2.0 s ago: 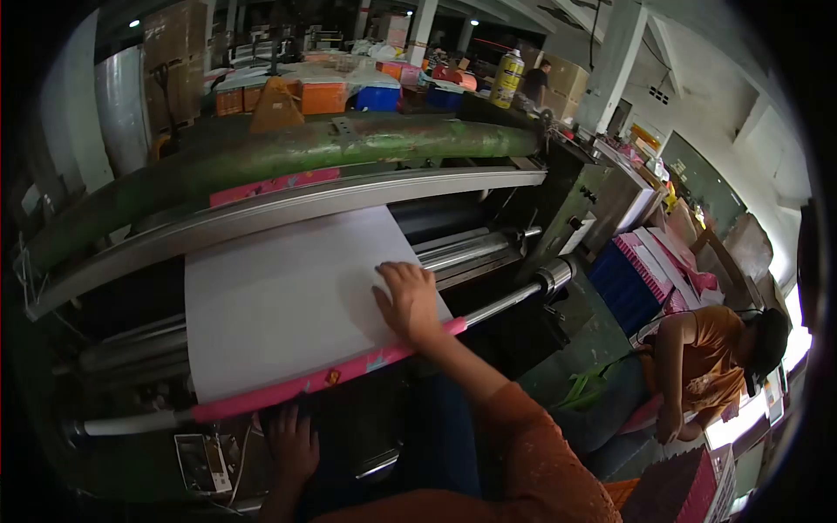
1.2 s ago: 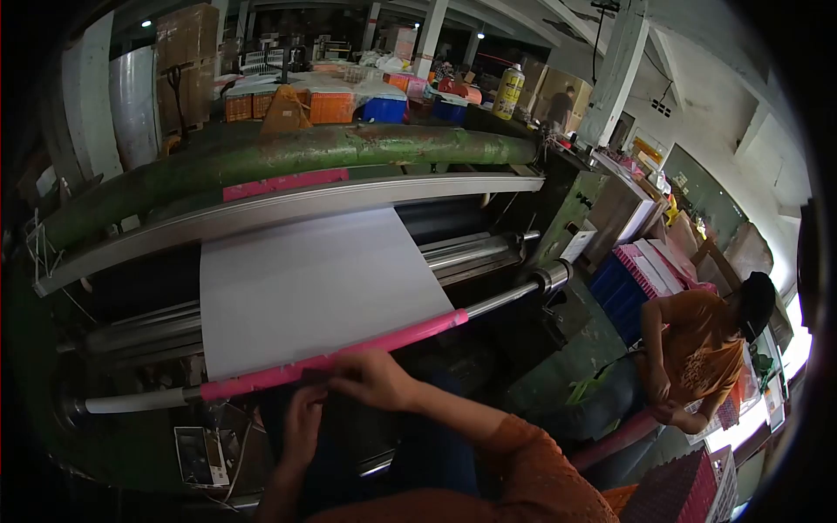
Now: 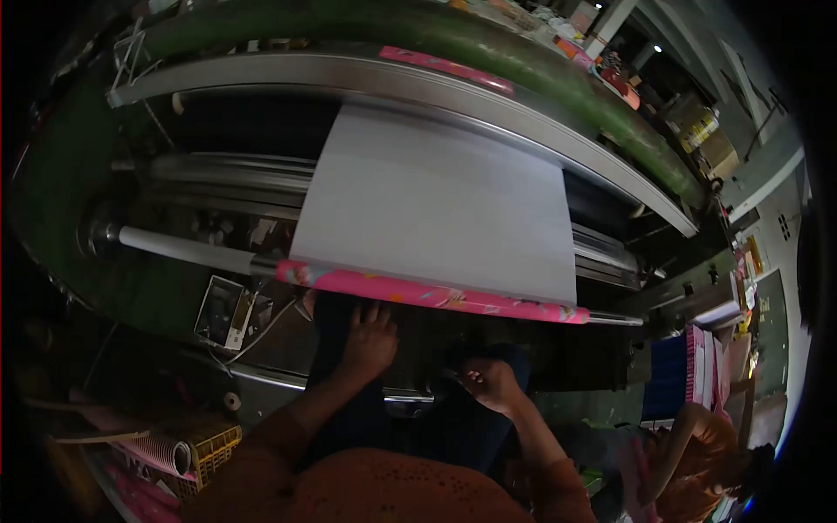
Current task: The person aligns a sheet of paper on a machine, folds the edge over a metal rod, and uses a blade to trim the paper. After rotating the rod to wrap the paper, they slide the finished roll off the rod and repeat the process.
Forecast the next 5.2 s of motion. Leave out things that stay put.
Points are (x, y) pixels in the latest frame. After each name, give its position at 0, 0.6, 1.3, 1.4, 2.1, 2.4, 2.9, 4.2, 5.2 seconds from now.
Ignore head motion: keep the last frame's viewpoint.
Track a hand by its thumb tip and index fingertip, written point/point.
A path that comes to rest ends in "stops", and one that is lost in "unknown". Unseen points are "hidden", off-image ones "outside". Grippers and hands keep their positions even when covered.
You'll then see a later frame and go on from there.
pink wrapping paper roll: (438, 297) (389, 286) (450, 293) (472, 301) (628, 325) (661, 326) (696, 320) hidden hidden
white-backed paper sheet: (445, 209) (445, 209) (445, 209) (445, 209) (445, 209) (445, 209) (445, 209) (433, 236) (442, 200)
small cutting blade: (451, 374) (311, 204) hidden hidden hidden hidden hidden hidden hidden
left hand: (394, 340)/(386, 326) (379, 325)/(370, 296) (337, 302)/(340, 271) (332, 299)/(337, 270) (545, 315)/(550, 306) (628, 316)/(626, 316) (622, 350)/(638, 339) (284, 313)/(290, 319) (455, 312)/(453, 285)
right hand: (463, 381)/(465, 378) (324, 206)/(325, 203) (436, 231)/(438, 231) (516, 253)/(521, 254) (460, 358)/(455, 350) (640, 334)/(642, 322) (539, 335)/(541, 325) (558, 346)/(544, 339) (518, 291)/(527, 278)

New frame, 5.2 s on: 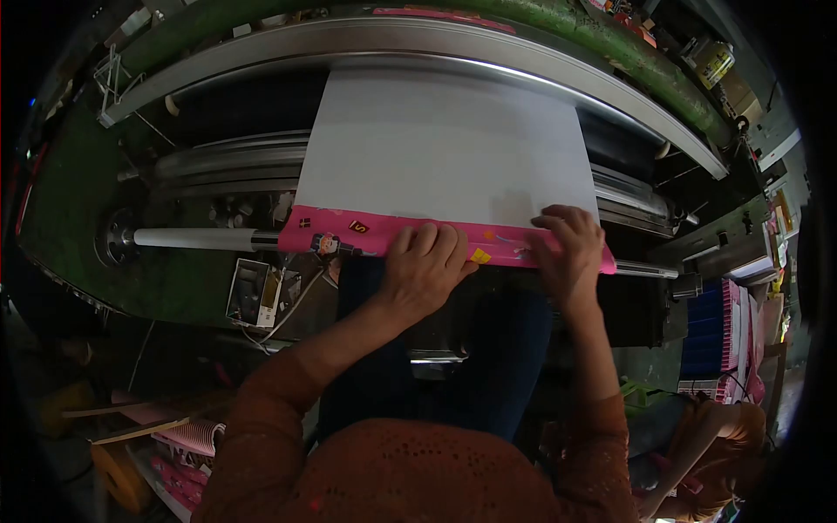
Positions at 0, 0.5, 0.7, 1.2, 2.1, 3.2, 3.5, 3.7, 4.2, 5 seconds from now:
pink wrapping paper roll: (468, 245) (465, 249) (465, 252) (466, 259) (457, 249) (457, 249) (457, 249) (457, 249) (457, 249) (413, 249)
small cutting blade: hidden hidden hidden hidden hidden (455, 313) hidden hidden hidden (305, 171)
metal winding rod: (412, 252) (407, 260) (411, 271) (425, 268) (415, 245) stops
left hand: (466, 265)/(460, 236) (469, 238)/(450, 247) (465, 234)/(452, 240) (474, 265)/(461, 226) (455, 321)/(466, 299) (445, 319)/(449, 302) (419, 306)/(413, 294) (423, 309)/(415, 302) (423, 308)/(415, 303) (361, 250)/(355, 243)
right hand: (532, 238)/(541, 224) (488, 236)/(501, 242) (490, 232)/(502, 240) (486, 176)/(492, 157) (515, 207)/(534, 179) (462, 324)/(468, 319) (492, 326)/(495, 321) (490, 323)/(493, 321) (475, 330)/(475, 325) (318, 168)/(321, 166)

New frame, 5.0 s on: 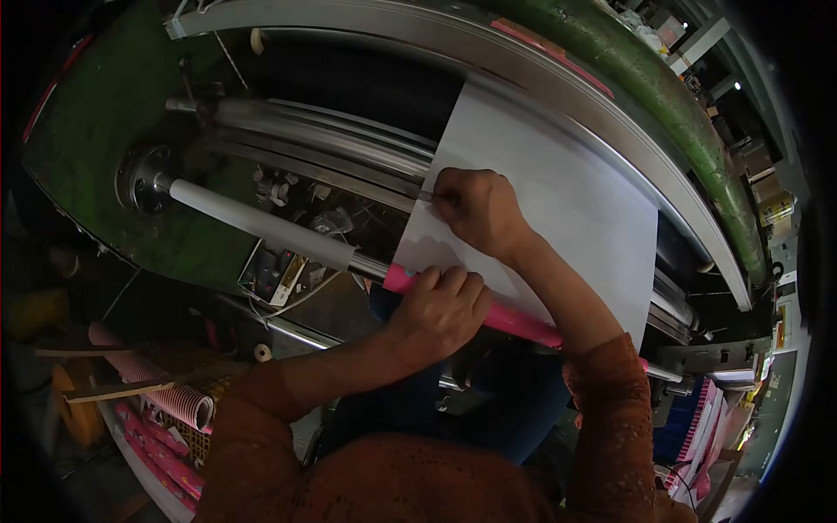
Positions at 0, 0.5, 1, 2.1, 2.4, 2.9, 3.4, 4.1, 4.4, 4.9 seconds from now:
pink wrapping paper roll: (521, 324) (548, 334) (575, 342) (717, 417) (717, 417) hidden hidden hidden hidden hidden
white-backed paper sheet: (556, 209) (556, 209) (556, 209) (556, 209) (542, 216) (540, 233) (550, 249) (546, 209) stops
small cutting blade: (426, 196) hidden hidden hidden (659, 350) hidden hidden hidden hidden hidden
metal winding rod: (379, 271) (379, 271) (379, 271) (379, 271) (379, 271) (379, 271) (379, 271) (379, 271) (379, 271) (506, 315)
left hand: (469, 308)/(465, 299) (458, 318)/(470, 294) (467, 308)/(489, 294) (601, 404)/(613, 398) (476, 313)/(472, 296) (393, 299)/(400, 291) (385, 328)/(392, 318) (542, 342)/(551, 317) (544, 338)/(542, 318) (553, 320)/(535, 320)
right hand: (444, 200)/(447, 198) (526, 246)/(527, 244) (582, 407)/(585, 400) (537, 371)/(541, 361) (664, 360)/(665, 364) (574, 374)/(558, 377) (649, 392)/(646, 383) (621, 328)/(626, 324) (567, 338)/(583, 331) (568, 322)/(582, 330)

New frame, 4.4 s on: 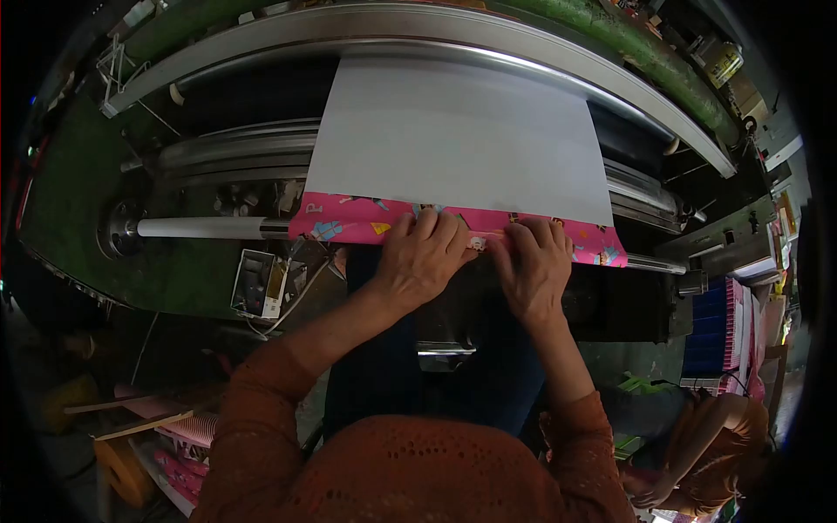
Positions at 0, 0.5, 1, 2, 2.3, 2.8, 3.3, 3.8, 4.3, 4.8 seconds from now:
pink wrapping paper roll: (468, 231) (477, 229) (492, 225) (468, 247) (465, 239) (465, 239) (465, 239) (465, 239) (465, 239) (420, 236)
white-backed paper sheet: (460, 137) (458, 140) (462, 156) (464, 146) stops
small cutting blade: hidden hidden hidden hidden (628, 51) (450, 223) (438, 217) (426, 211) (414, 205) (317, 160)
metal winding rod: (412, 239) (417, 254) (442, 240) stops
left hand: (470, 250)/(456, 228) (470, 227)/(449, 232) (462, 186)/(449, 166) (444, 299)/(450, 274) (413, 299)/(407, 278) (440, 290)/(442, 283) (435, 293)/(429, 283) (432, 302)/(425, 294) (436, 301)/(429, 295) (380, 243)/(366, 217)
right hand: (495, 243)/(511, 230) (493, 226)/(514, 231) (497, 188)/(507, 159) (532, 225)/(548, 196) (618, 55)/(624, 69) (480, 239)/(482, 233) (506, 321)/(510, 317) (498, 323)/(500, 320) (432, 214)/(435, 214) (332, 160)/(334, 157)

